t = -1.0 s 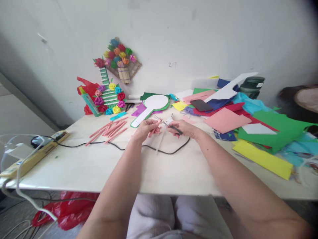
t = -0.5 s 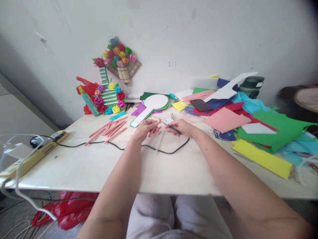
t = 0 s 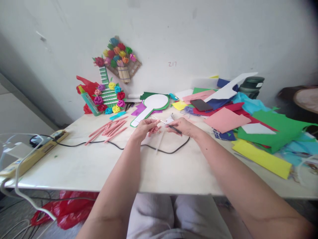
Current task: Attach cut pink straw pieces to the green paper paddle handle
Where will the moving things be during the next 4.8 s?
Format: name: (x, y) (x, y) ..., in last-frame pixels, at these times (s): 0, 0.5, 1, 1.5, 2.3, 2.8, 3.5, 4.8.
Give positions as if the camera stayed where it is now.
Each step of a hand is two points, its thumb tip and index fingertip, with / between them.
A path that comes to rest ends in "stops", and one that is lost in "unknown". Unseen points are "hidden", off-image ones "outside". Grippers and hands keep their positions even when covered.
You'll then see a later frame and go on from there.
black-handled scissors: (170, 126) (169, 124) (168, 122) (167, 121) (171, 117) (172, 116) (171, 117) (163, 125)
short pink straw piece: (157, 123) (158, 122) (154, 118) (156, 120) (160, 122) (160, 123) (163, 125) (158, 122)
left hand: (159, 122)/(159, 126) (160, 125)/(159, 122) (156, 118)/(156, 117) (158, 119)/(154, 116) (160, 121)/(159, 120) (160, 122)/(159, 121) (164, 125)/(163, 128) (160, 118)/(159, 123)
right hand: (166, 131)/(165, 130) (166, 130)/(164, 126) (163, 129)/(164, 121) (162, 128)/(162, 119) (163, 124)/(166, 115) (164, 122)/(168, 114) (165, 123)/(167, 115) (158, 127)/(160, 130)

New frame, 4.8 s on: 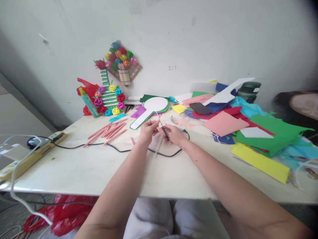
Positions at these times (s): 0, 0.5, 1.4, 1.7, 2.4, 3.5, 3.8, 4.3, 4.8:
black-handled scissors: (163, 128) (163, 128) (165, 129) (167, 127) (167, 127) (168, 127) (167, 127) (172, 119) (170, 119)
short pink straw piece: (158, 125) (158, 125) (154, 122) (151, 122) (150, 128) hidden hidden hidden hidden
short pink straw piece: hidden hidden hidden hidden hidden (149, 135) (149, 134) (159, 125) (160, 125)
left hand: (160, 121)/(158, 126) (161, 121)/(158, 125) (155, 121)/(155, 122) (154, 121)/(153, 123) (150, 127)/(148, 128) (152, 129)/(148, 130) (152, 132)/(149, 133) (160, 126)/(157, 123) (160, 126)/(161, 127)
right hand: (158, 130)/(160, 133) (158, 130)/(159, 131) (164, 124)/(159, 130) (166, 123)/(161, 128) (168, 122)/(161, 127) (166, 123)/(162, 127) (165, 124)/(163, 128) (165, 123)/(167, 117) (165, 125)/(165, 118)

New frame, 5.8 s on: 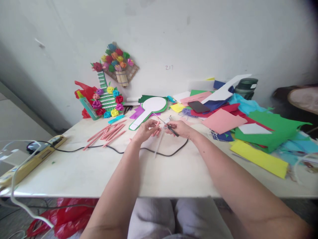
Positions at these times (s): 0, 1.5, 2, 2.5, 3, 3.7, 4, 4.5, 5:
left hand: (160, 126)/(160, 126) (159, 127)/(161, 128) (158, 127)/(160, 129) (158, 128)/(161, 129) (158, 128)/(160, 125) (159, 130)/(162, 126) (159, 129)/(161, 127) (158, 129)/(159, 129) (154, 125)/(153, 128)
right hand: (165, 132)/(163, 129) (166, 136)/(165, 128) (167, 135)/(164, 129) (166, 133)/(164, 123) (165, 136)/(163, 123) (166, 138)/(163, 127) stops

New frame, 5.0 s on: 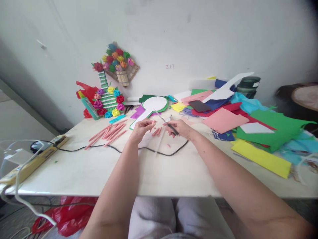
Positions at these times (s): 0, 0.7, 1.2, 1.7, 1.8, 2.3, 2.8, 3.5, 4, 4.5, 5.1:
short pink straw piece: (154, 123) (160, 126) (159, 126) (154, 124) (153, 124) (150, 123) (148, 119) (148, 120) (150, 129) (149, 132) hidden
short pink straw piece: hidden hidden hidden hidden hidden hidden hidden hidden (132, 140) (133, 143) (149, 129)
left hand: (155, 125)/(153, 128) (158, 125)/(158, 125) (158, 124)/(157, 126) (154, 122)/(153, 123) (153, 122)/(153, 123) (151, 123)/(150, 123) (147, 122)/(149, 116) (148, 121)/(147, 120) (150, 126)/(150, 127) (134, 136)/(132, 132) (150, 129)/(149, 122)
right hand: (163, 130)/(162, 128) (162, 128)/(165, 119) (162, 127)/(165, 118) (163, 127)/(164, 123) (163, 127)/(164, 126) (163, 132)/(163, 132) (162, 132)/(164, 135) (163, 128)/(166, 132) (164, 123)/(167, 127) (161, 130)/(163, 131) (160, 130)/(163, 128)

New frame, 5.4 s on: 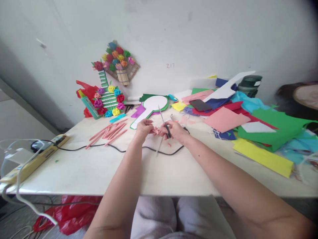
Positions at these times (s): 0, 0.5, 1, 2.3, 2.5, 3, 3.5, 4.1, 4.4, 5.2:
black-handled scissors: (165, 125) (165, 126) (171, 119) (167, 126) stops
short pink straw piece: (155, 131) (158, 129) (165, 127) (160, 125) (160, 125) (159, 126) (158, 127) (157, 126) (157, 125) (149, 121)
left hand: (153, 128)/(152, 123) (155, 127)/(157, 124) (166, 129)/(167, 130) (160, 127)/(160, 124) (160, 127)/(160, 125) (160, 128)/(159, 126) (160, 129)/(160, 126) (159, 129)/(160, 129) (158, 129)/(157, 128) (151, 121)/(149, 121)
right hand: (158, 129)/(162, 127) (158, 133)/(162, 126) (165, 123)/(167, 121) (168, 136)/(167, 125) (168, 136)/(167, 125) (170, 134)/(167, 124) (168, 135)/(166, 125) (168, 133)/(165, 128) (169, 131)/(167, 127) (165, 133)/(169, 130)

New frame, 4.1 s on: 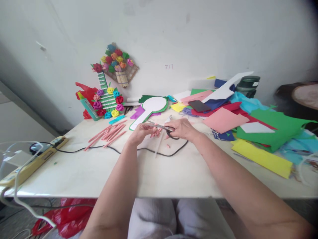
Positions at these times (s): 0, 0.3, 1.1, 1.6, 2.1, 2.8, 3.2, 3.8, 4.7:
black-handled scissors: (164, 128) (166, 126) (166, 127) (167, 123) (169, 122) (170, 120) (178, 120) (188, 121) (188, 125)
short pink straw piece: (156, 127) (155, 126) (148, 122) (156, 127) (157, 126) (154, 125) (147, 125) (144, 125) hidden
left hand: (157, 130)/(158, 130) (157, 130)/(156, 129) (150, 122)/(148, 122) (153, 124)/(151, 125) (157, 126)/(154, 127) (153, 124)/(152, 124) (148, 122)/(149, 122) (147, 122)/(145, 119) (154, 129)/(153, 128)
right hand: (166, 134)/(164, 129) (168, 132)/(165, 128) (164, 134)/(168, 131) (161, 130)/(164, 124) (161, 128)/(165, 120) (162, 124)/(165, 121) unknown

